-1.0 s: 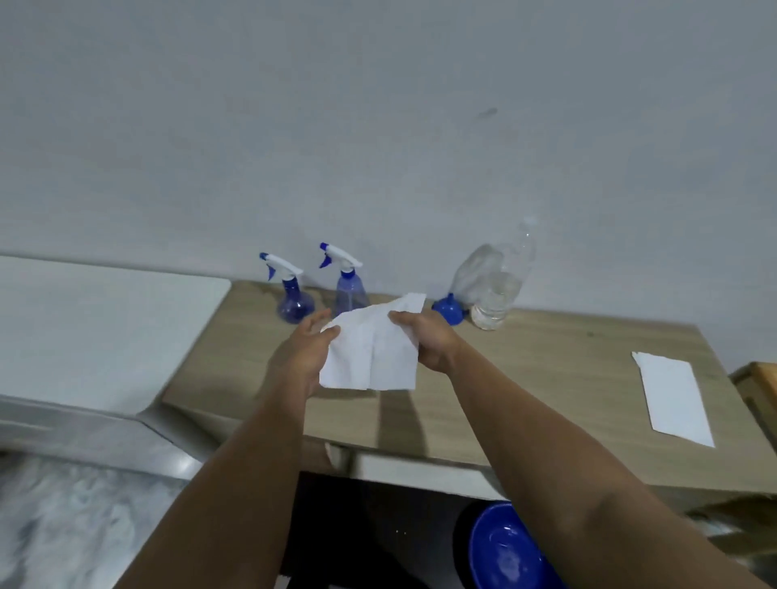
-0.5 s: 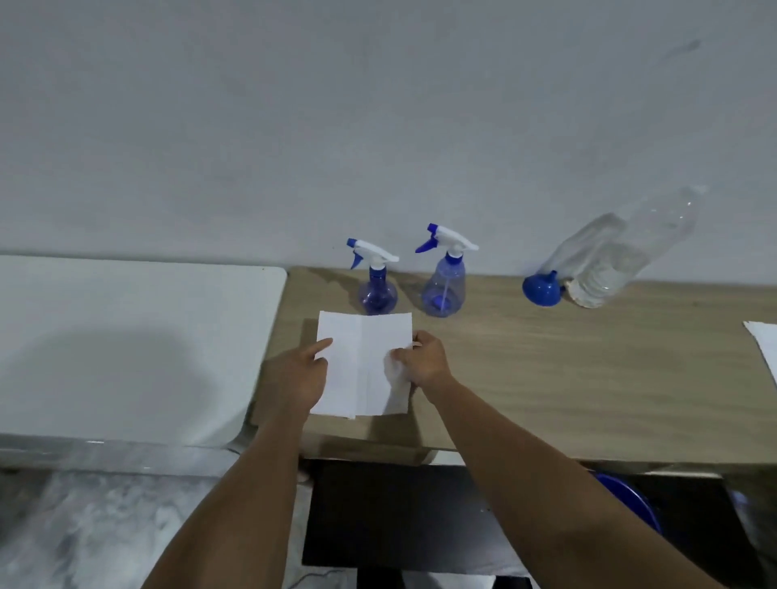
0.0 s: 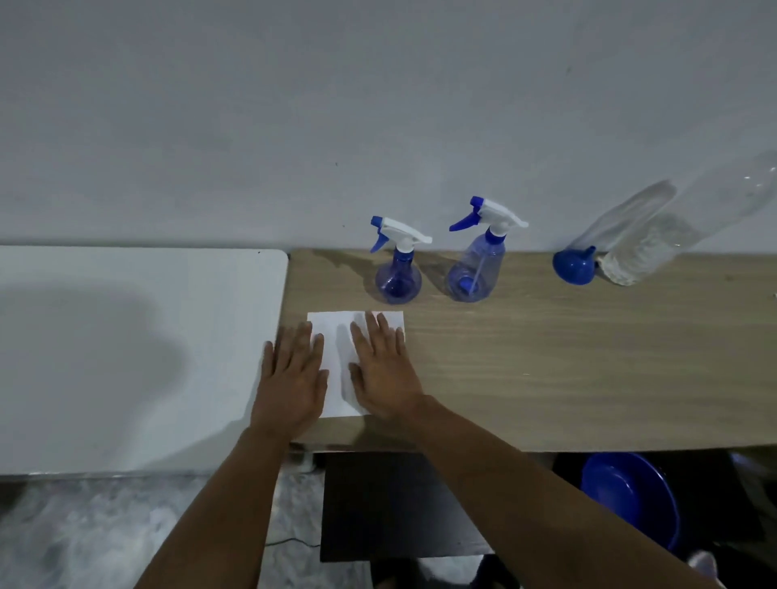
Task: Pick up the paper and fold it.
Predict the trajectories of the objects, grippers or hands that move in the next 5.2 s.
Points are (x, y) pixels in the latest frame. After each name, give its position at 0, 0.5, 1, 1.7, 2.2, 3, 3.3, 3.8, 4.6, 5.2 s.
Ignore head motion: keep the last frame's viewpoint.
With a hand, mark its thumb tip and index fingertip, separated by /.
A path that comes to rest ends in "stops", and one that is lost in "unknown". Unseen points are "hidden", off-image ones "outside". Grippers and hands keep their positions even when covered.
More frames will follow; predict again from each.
white paper towel: (350, 362) (386, 351) (502, 350) (666, 332) (696, 333) (578, 378) (404, 368) (349, 429) (720, 416) (677, 317)
left hand: (321, 371)/(315, 338) (368, 362)/(355, 333) (496, 358)/(482, 327) (664, 338)/(647, 309) (689, 337)/(677, 309) (568, 385)/(560, 350) (389, 377)/(377, 347) (341, 447)/(325, 409) (711, 420)/(696, 381) (678, 323)/(655, 297)
right hand: (353, 363)/(357, 323) (384, 358)/(389, 323) (510, 359)/(510, 324) (673, 340)/(670, 311) (716, 335)/(697, 312) (585, 385)/(585, 365) (408, 376)/(411, 350) (356, 442)/(351, 408) (733, 421)/(710, 395) (675, 329)/(677, 295)

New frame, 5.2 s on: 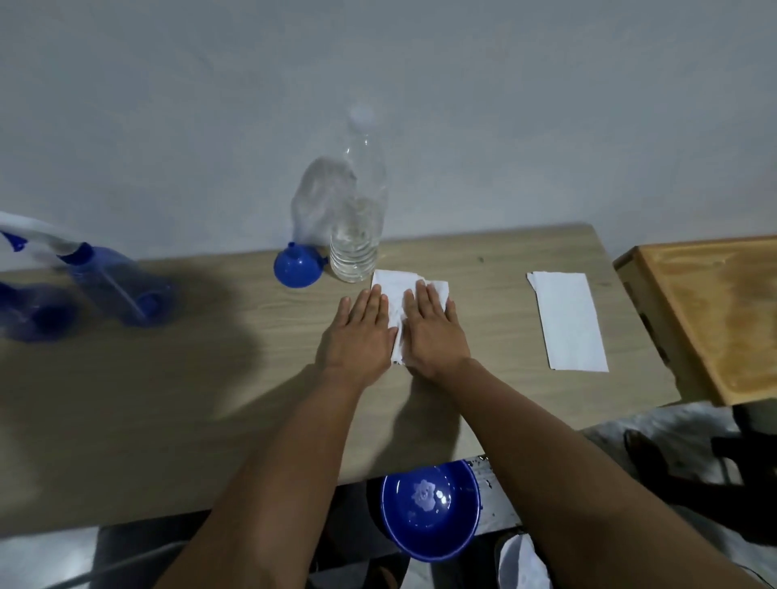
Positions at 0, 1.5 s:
white paper towel: (403, 317) outside
left hand: (392, 326)/(380, 296) outside
right hand: (402, 331)/(413, 289) outside

